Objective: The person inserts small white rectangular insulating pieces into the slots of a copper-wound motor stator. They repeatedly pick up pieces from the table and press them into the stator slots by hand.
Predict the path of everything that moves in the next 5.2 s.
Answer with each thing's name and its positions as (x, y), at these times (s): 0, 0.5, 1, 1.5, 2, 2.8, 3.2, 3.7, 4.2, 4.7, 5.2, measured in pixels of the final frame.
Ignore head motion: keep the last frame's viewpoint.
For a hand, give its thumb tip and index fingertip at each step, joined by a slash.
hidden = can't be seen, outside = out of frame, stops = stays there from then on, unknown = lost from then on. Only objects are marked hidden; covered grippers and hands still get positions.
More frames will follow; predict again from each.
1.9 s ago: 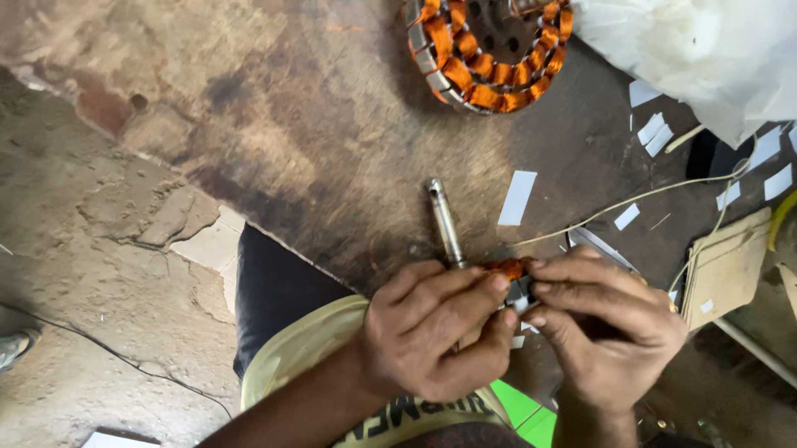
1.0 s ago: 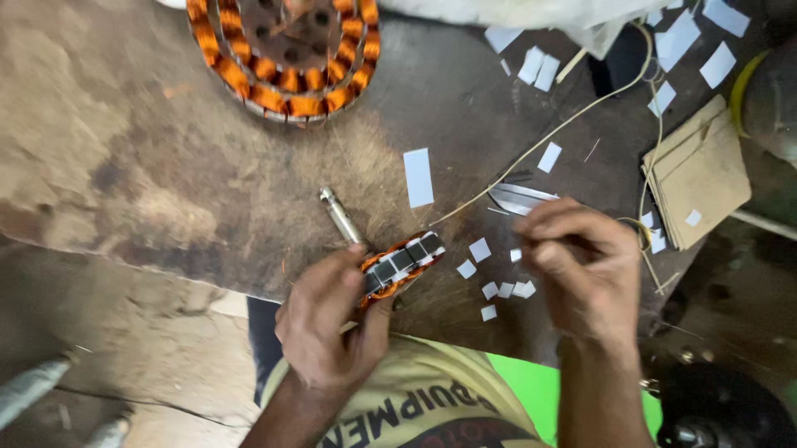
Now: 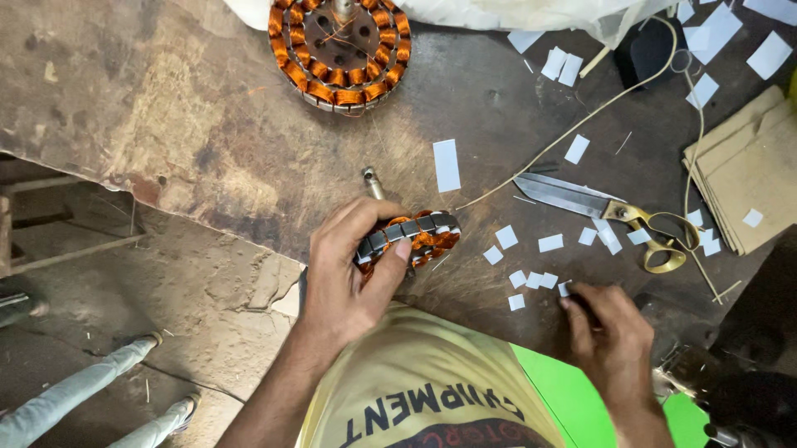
copper-wound stator with metal shaft: (406, 240) (412, 239) (415, 238) (425, 240) (427, 238) (426, 235) (427, 237) (433, 237) (437, 237) stops
small white insulating piece: (564, 289) (539, 347) (438, 259) (457, 253) (477, 247) (465, 241) (464, 242) (476, 274) (511, 234) (487, 239) (480, 238)
left hand: (396, 245)/(399, 223) (423, 262)/(426, 208) (412, 255)/(424, 210) (414, 254)/(432, 218) (416, 254)/(431, 212) (423, 250)/(426, 236) (429, 257)/(432, 241) (439, 250)/(433, 224) (446, 253)/(439, 226) (449, 258)/(437, 228) (448, 254)/(432, 229)
right hand: (568, 302)/(576, 283) (543, 362)/(539, 351) (444, 262)/(445, 232) (452, 255)/(453, 236) (483, 244)/(490, 240) (478, 235)/(479, 239) (480, 246)/(478, 243) (479, 264)/(488, 277) (527, 219)/(528, 221) (495, 248)/(501, 243) (490, 240)/(494, 240)

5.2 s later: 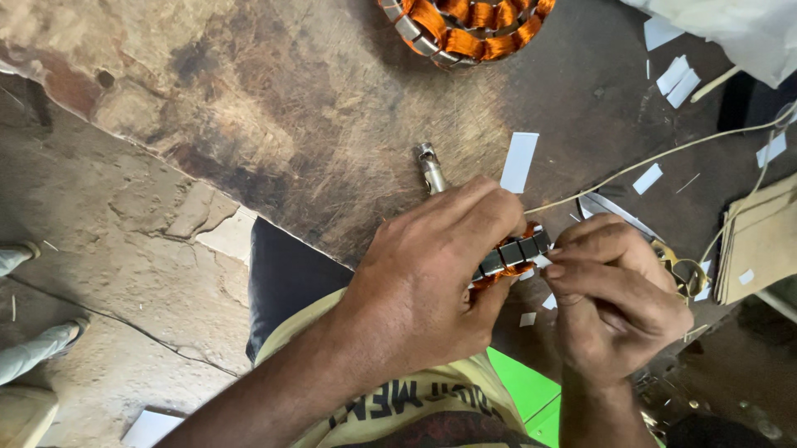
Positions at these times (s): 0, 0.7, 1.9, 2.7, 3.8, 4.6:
copper-wound stator with metal shaft: (504, 256) (497, 251) (490, 265) (470, 275) (467, 252) (436, 244)
small white insulating piece: (540, 261) (541, 265) (527, 287) hidden hidden hidden
left hand: (505, 273)/(504, 246) (548, 283)/(536, 278) (516, 300)/(514, 303) (509, 321)/(490, 310) (469, 273)/(493, 209) (415, 276)/(465, 261)
right hand: (552, 266)/(557, 267) (557, 271)/(558, 268) (530, 303)/(542, 266) (529, 305)/(536, 294) (525, 326)/(545, 301) (463, 290)/(477, 258)

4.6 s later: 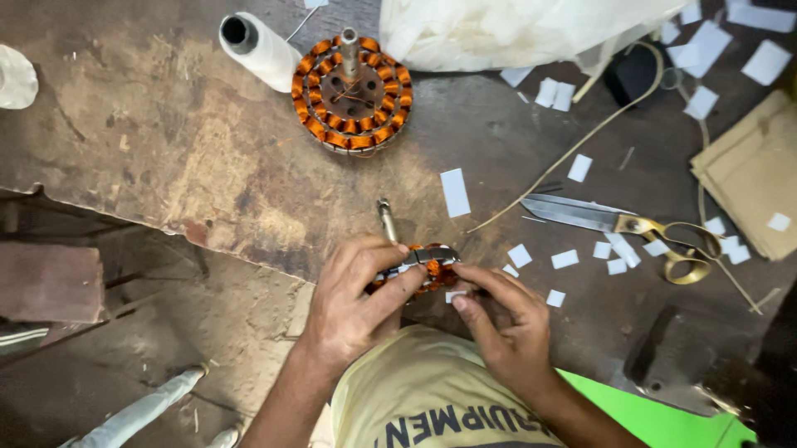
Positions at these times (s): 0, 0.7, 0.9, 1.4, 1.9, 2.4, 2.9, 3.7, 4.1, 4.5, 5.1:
copper-wound stator with metal shaft: (416, 268) (426, 281) (428, 290) (425, 283) (425, 284) (430, 289) (426, 278) (437, 276) (433, 270) (434, 276) (426, 288)
small white insulating piece: (455, 296) (458, 310) (457, 321) (478, 323) (466, 297) (465, 299) (460, 292) (466, 277) (464, 271) (465, 281) (450, 298)
left hand: (402, 294)/(419, 269) (432, 301)/(435, 284) (436, 312)/(435, 292) (441, 306)/(430, 298) (447, 308)/(433, 301) (452, 308)/(438, 305) (445, 303)/(441, 294) (451, 300)/(452, 301) (447, 305)/(448, 295) (464, 286)/(453, 294) (451, 311)/(433, 322)
right hand: (463, 302)/(463, 272) (463, 312)/(463, 288) (462, 321)/(459, 302) (491, 314)/(488, 313) (479, 294)/(481, 296) (484, 285)/(478, 295) (471, 294)/(471, 291) (479, 275)/(479, 279) (479, 272)/(473, 271) (470, 293)/(474, 275) (459, 297)/(460, 286)

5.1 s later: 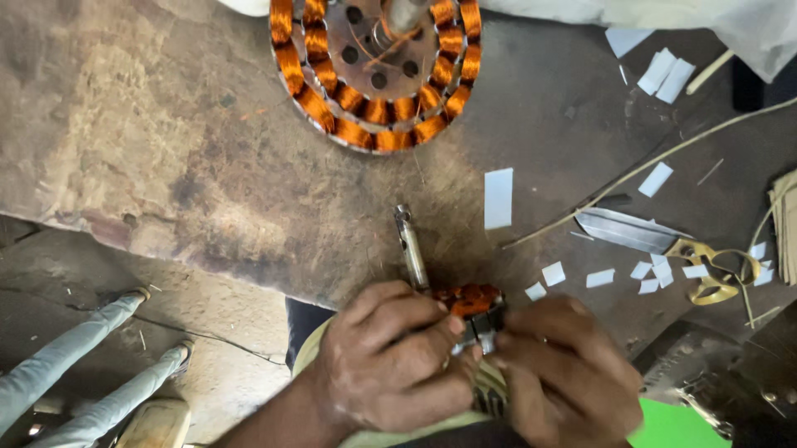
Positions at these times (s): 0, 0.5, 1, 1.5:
copper-wound stator with metal shaft: (453, 321) (455, 324) (449, 330) (447, 304)
left hand: (484, 355)/(462, 369) (475, 364)/(455, 382) (470, 373)/(447, 365) (448, 331)/(448, 329)
right hand: (495, 338)/(504, 333) (500, 355)/(528, 336) (495, 350)/(557, 301) (466, 313)/(509, 270)

